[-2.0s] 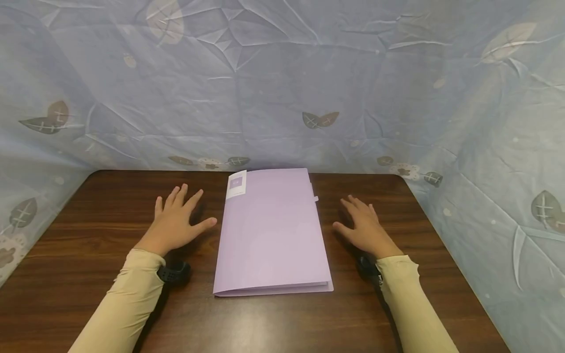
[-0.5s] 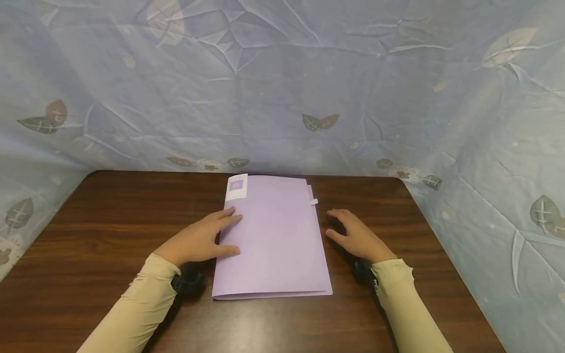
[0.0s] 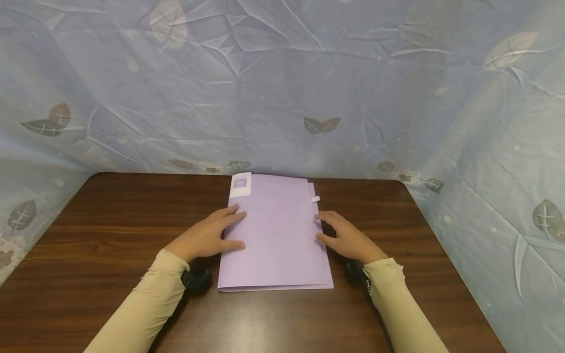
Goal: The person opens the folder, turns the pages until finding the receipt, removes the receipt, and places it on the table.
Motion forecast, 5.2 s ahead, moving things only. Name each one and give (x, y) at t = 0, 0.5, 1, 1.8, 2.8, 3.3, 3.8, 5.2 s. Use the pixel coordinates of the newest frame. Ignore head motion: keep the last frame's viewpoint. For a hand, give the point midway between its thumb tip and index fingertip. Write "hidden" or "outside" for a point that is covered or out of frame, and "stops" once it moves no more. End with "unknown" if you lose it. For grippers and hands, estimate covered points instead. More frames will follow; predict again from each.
left hand: (244, 228) (245, 226) (292, 263) (304, 267) (302, 265) (313, 259) (325, 260) (332, 252)
right hand: (315, 227) (313, 236) (314, 236) (318, 235) (320, 238) (318, 239) (320, 239) (321, 235)

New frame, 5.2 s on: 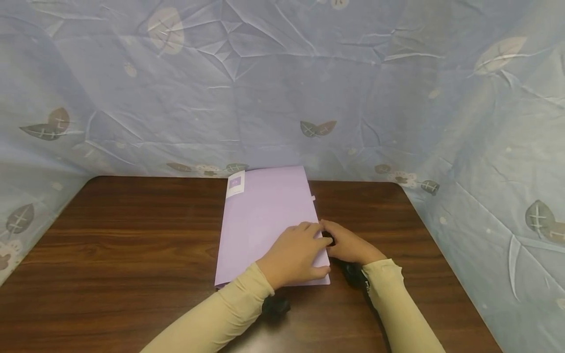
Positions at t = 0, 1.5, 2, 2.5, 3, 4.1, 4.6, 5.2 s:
purple folder: (271, 226) (271, 224) (270, 222) (271, 224) (271, 225) (269, 225) (258, 229) (253, 234)
left hand: (328, 254) (303, 254) (284, 249) (263, 249) (256, 249) (250, 246) (224, 240) (214, 252)

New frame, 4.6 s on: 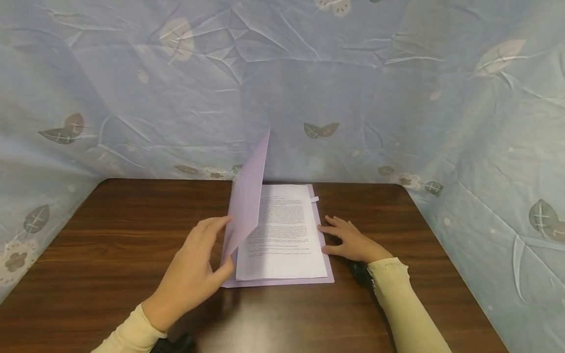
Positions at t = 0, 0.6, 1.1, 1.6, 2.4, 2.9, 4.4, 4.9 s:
purple folder: (263, 228) (259, 231) (250, 231) (238, 230) (231, 229) stops
left hand: (231, 237) (222, 248) (217, 244) (205, 248) (194, 240) (206, 239) (212, 238) (212, 240)

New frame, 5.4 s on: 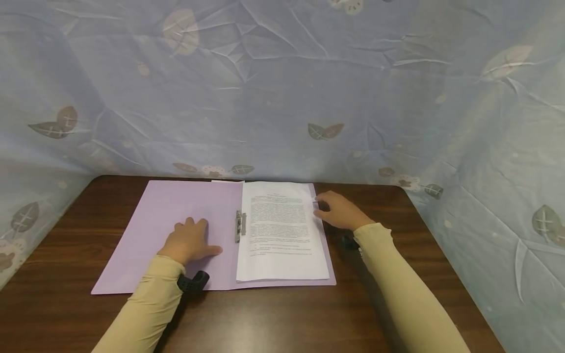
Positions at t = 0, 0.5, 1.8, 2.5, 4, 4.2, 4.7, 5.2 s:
purple folder: (230, 233) (229, 240) (251, 248) (251, 248) (251, 248) (252, 246) (254, 243) (255, 241)
white printed page: (282, 230) (283, 238) (303, 246) (303, 245) (304, 244) (304, 240) (305, 239) (307, 236)
left hand: (212, 240) (212, 245) (231, 252) (228, 254) (228, 253) (229, 250) (230, 248) (226, 243)
right hand: (314, 206) (306, 204) (323, 208) (322, 209) (332, 221) (333, 221) (334, 223) (339, 222)

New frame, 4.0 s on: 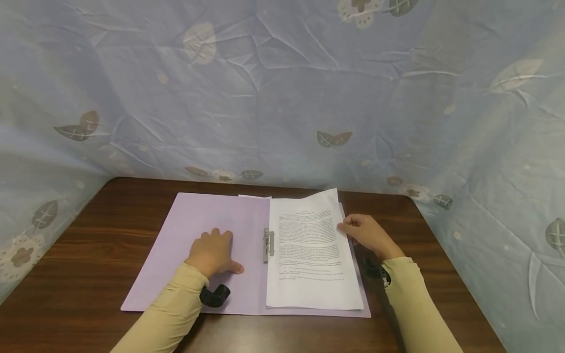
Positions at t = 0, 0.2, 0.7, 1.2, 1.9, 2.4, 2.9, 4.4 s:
white printed page: (310, 249) (310, 245) (311, 244) (313, 242) (315, 241) (315, 240) (316, 238) (280, 227)
left hand: (235, 255) (236, 252) (237, 251) (234, 246) (220, 239) stops
right hand: (338, 228) (340, 228) (341, 230) (345, 229) (348, 229) (349, 229) (348, 222) (279, 190)

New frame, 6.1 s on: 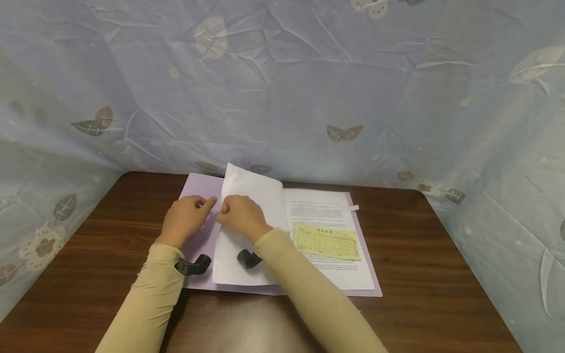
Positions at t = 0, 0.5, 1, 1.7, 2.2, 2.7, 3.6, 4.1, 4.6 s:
left hand: (212, 204) (218, 204) (218, 208) (215, 202) (220, 209) (222, 210) (224, 215) (226, 220) (237, 228)
right hand: (223, 216) (222, 224) (220, 228) (257, 221) (336, 219) (344, 227) stops

